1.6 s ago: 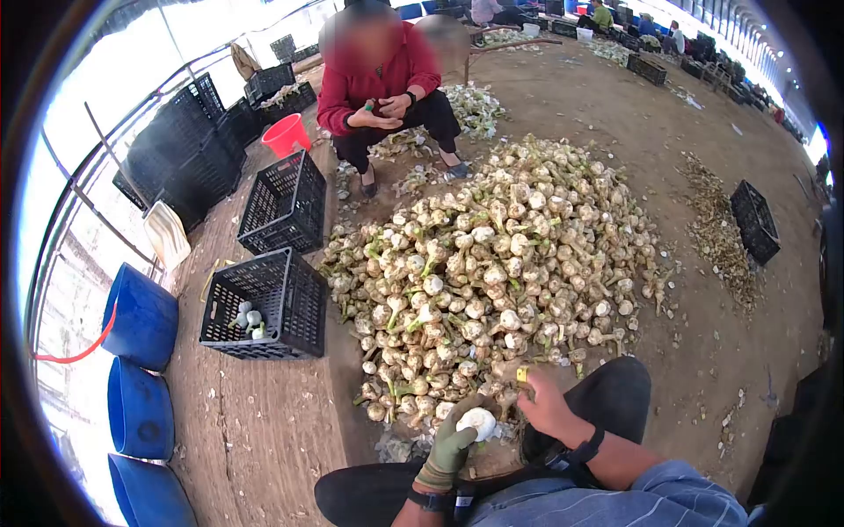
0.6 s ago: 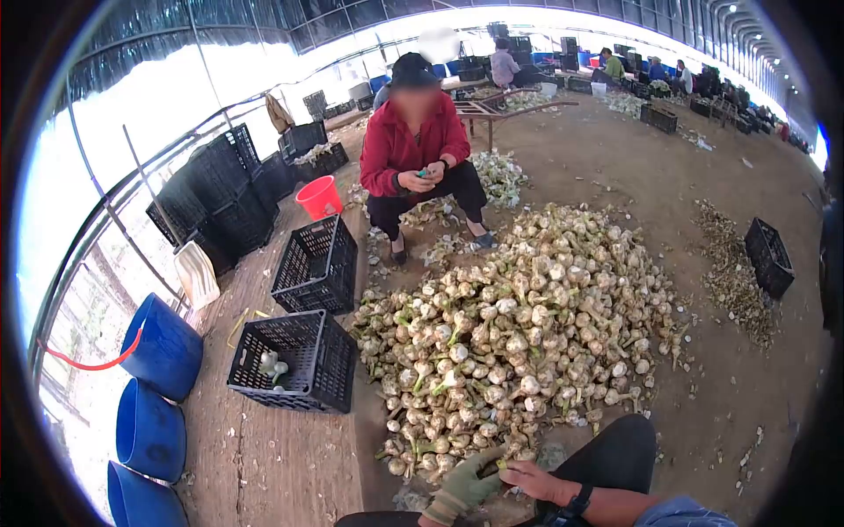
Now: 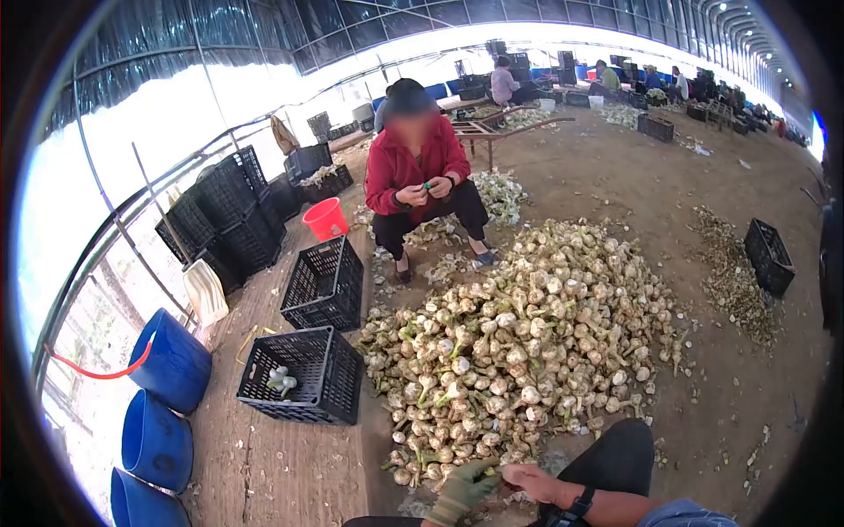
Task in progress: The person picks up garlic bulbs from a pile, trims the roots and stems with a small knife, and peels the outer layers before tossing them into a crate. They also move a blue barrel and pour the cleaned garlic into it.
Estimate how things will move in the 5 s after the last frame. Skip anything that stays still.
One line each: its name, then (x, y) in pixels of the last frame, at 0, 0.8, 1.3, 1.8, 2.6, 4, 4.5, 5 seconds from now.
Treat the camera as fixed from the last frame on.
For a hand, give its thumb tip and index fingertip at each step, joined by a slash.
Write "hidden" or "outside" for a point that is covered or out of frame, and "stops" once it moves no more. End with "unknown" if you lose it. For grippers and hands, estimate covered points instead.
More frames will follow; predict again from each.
small yellow-handled knife: (498, 472) (494, 459) (511, 401) (485, 283) (466, 216) hidden hidden hidden
small teal-handled knife: (429, 186) (429, 186) (429, 186) (429, 186) (429, 224) (383, 338) (427, 449) (430, 515)
left hand: (499, 479)/(496, 461) (494, 468)/(494, 449) (475, 442)/(475, 429) (462, 425)/(464, 416) (454, 412)/(457, 402) (451, 410)/(438, 393) (490, 454)/(486, 435) (488, 476)/(480, 454)
right hand: (508, 473)/(496, 473) (502, 467)/(501, 452) (513, 406)/(514, 409) (484, 288)/(490, 292) (468, 216)/(466, 221) (453, 367)/(458, 377) (487, 418)/(480, 421) (499, 468)/(495, 454)

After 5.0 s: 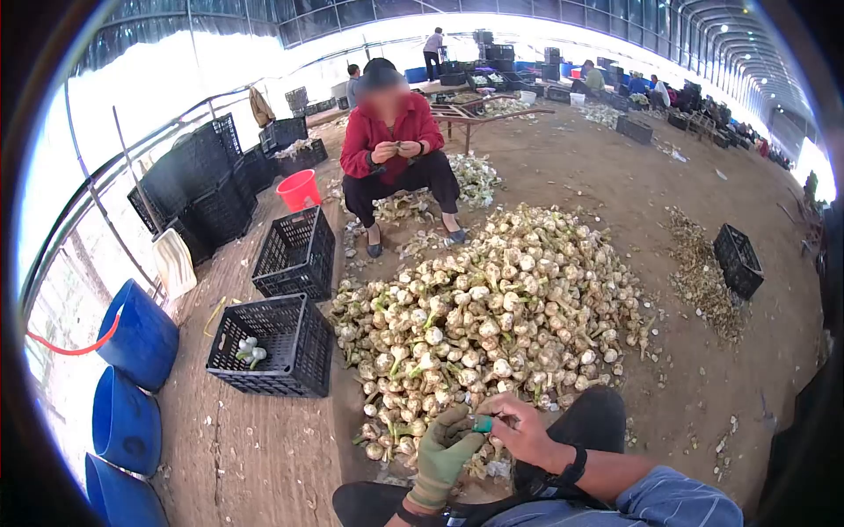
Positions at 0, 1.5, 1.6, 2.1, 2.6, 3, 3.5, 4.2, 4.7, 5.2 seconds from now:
small teal-handled knife: (483, 424) (484, 444) (487, 444) (493, 449) (495, 440) (505, 444) stops
left hand: (478, 435)/(468, 413) (494, 456)/(493, 435) (497, 455)/(494, 435) (502, 462)/(501, 438) (502, 453)/(504, 429) (511, 459)/(511, 438) stops
right hand: (488, 426)/(483, 412) (479, 445)/(466, 426) (480, 446)/(468, 429) (484, 456)/(468, 433) (488, 447)/(468, 431) (496, 450)/(473, 434) (495, 450)/(480, 441) (496, 455)/(479, 437) (495, 456)/(483, 444) (493, 457)/(482, 444)

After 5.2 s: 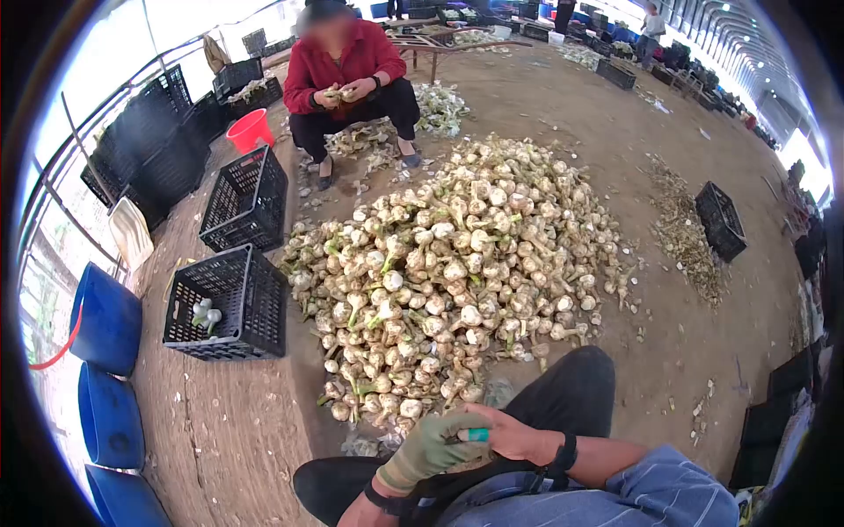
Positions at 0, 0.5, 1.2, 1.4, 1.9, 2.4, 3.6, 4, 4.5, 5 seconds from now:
small teal-handled knife: (476, 435) (481, 427) (490, 422) (488, 414) (462, 329) (453, 324) (489, 415) (478, 411) (489, 409) (484, 419)
garlic bulb with green stem: hidden hidden hidden hidden hidden (445, 339) (449, 427) (452, 423) (451, 421) (445, 423)
left hand: (486, 446)/(485, 424) (491, 438)/(490, 414) (492, 435)/(495, 417) (490, 425)/(491, 408) (325, 364)/(327, 355) (387, 371)/(371, 349) (475, 443)/(450, 410) (466, 435)/(434, 402) (467, 434)/(451, 404) (440, 425)/(446, 409)
right hand: (463, 435)/(450, 417) (476, 425)/(454, 416) (475, 421)/(452, 422) (473, 409)/(456, 409) (467, 327)/(459, 311) (436, 326)/(447, 326) (476, 412)/(468, 410) (466, 405)/(463, 405) (474, 409)/(471, 404) (467, 419)/(475, 416)

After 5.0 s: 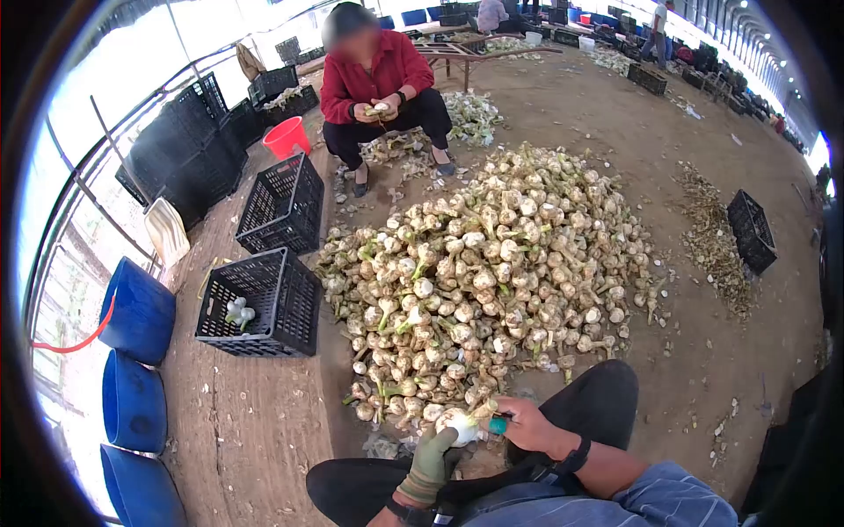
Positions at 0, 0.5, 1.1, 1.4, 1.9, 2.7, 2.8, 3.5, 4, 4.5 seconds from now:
small teal-handled knife: (497, 426) (493, 428) (490, 431) (481, 445) (489, 426) (491, 430) (490, 430) (487, 446) (473, 436) (490, 430)
garlic bulb with green stem: (459, 427) (458, 429) (457, 435) (445, 440) (453, 441) (458, 430) (458, 429) (454, 439) (445, 446) (457, 439)
left hand: (454, 428)/(462, 414) (453, 427)/(458, 417) (443, 421)/(464, 420) (433, 428)/(455, 427) (445, 431)/(467, 430) (457, 431)/(455, 410) (456, 431)/(459, 415) (458, 437)/(463, 425) (445, 448)/(455, 434) (467, 444)/(465, 426)
right hand: (481, 425)/(489, 422) (481, 424)/(477, 418) (489, 430)/(480, 418) (476, 443)/(467, 433) (483, 425)/(474, 421) (484, 430)/(485, 413) (493, 429)/(486, 419) (493, 446)/(479, 435) (472, 438)/(468, 425) (481, 430)/(484, 421)

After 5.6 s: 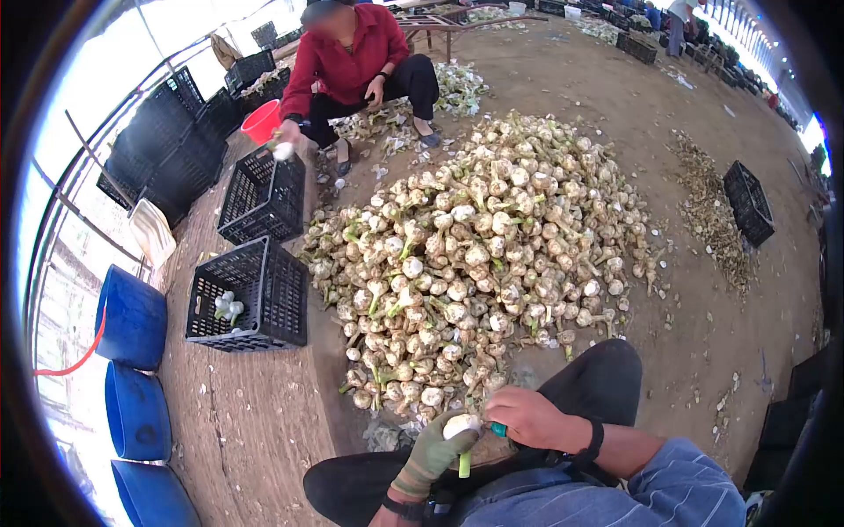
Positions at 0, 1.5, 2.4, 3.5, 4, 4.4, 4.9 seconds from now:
small teal-handled knife: (497, 428) (477, 435) (488, 407) (502, 389) (509, 368) (508, 378) (514, 400)
garlic bulb with thick green stem: hidden hidden hidden hidden hidden (433, 321) (472, 410)
left hand: (471, 435)/(467, 419) (467, 436)/(435, 399) (474, 439)/(452, 400) (507, 380)/(510, 372) (426, 296)/(402, 284) (416, 308)/(428, 306) (485, 425)/(456, 389)
right hand: (499, 428)/(487, 419) (470, 437)/(468, 423) (486, 407)/(479, 397) (489, 389)/(488, 370) (498, 357)/(500, 364) (494, 371)/(496, 367) (500, 391)/(504, 367)

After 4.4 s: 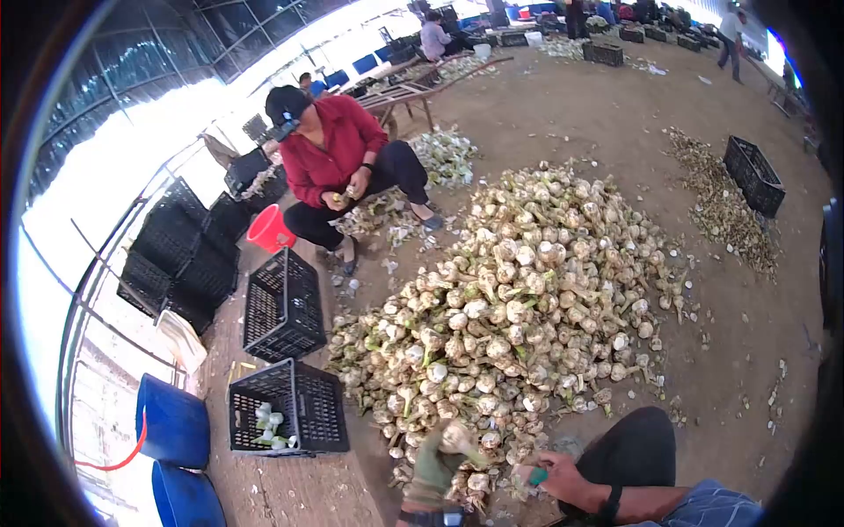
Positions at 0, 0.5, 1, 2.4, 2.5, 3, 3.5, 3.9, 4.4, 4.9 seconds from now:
small teal-handled knife: (537, 476) (542, 497) (528, 509) (546, 497) (560, 471) outside (513, 526) outside (534, 499) (514, 526)
garlic bulb with thick green stem: (458, 437) (503, 512) (495, 520) outside outside outside outside outside outside outside
left hand: (439, 430)/(452, 423) (514, 525)/(486, 497) outside/(479, 512) outside/(501, 520) outside/(492, 522) outside/(492, 517) outside/(487, 514) outside/(496, 525) outside/(485, 521) outside/(477, 516)
right hand: (521, 474)/(524, 467) (525, 497)/(531, 467) (511, 506)/(510, 505) (528, 493)/(522, 490) (543, 465)/(536, 459) outside/(499, 524) (514, 525)/(500, 517) outside/(500, 524) (510, 508)/(509, 498) outside/(501, 524)

